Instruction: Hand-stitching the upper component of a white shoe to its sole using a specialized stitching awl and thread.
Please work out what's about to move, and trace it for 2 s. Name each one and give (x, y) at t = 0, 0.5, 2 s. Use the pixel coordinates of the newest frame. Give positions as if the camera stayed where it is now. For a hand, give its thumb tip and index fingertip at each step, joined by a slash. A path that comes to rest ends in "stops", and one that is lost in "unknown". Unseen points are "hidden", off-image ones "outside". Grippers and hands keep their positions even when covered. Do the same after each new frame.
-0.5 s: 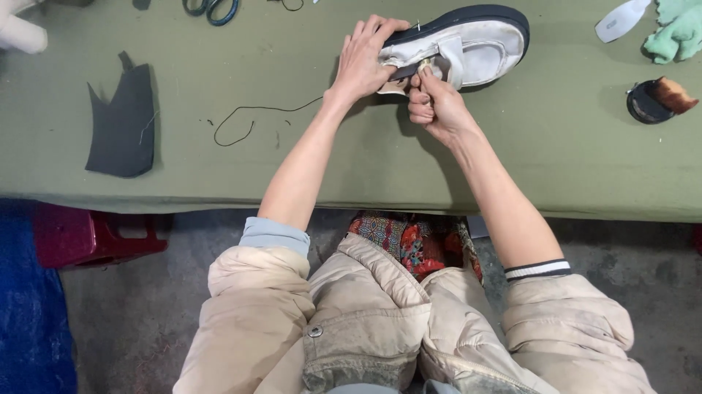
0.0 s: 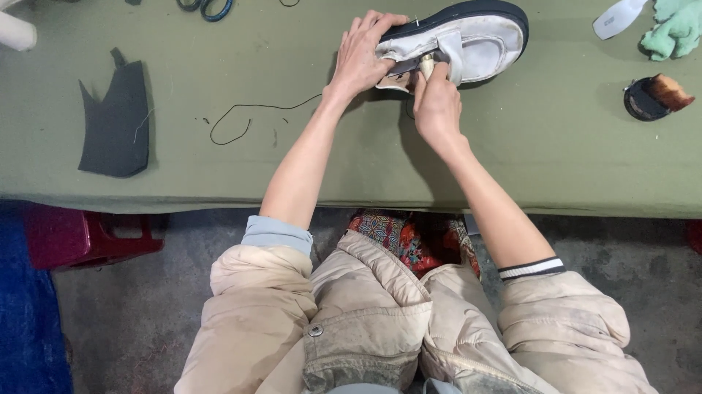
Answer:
stitching awl with pale handle: (427, 67) (429, 71) (426, 87)
right hand: (421, 74)/(430, 76) (422, 79)/(435, 83) (425, 89)/(428, 98)

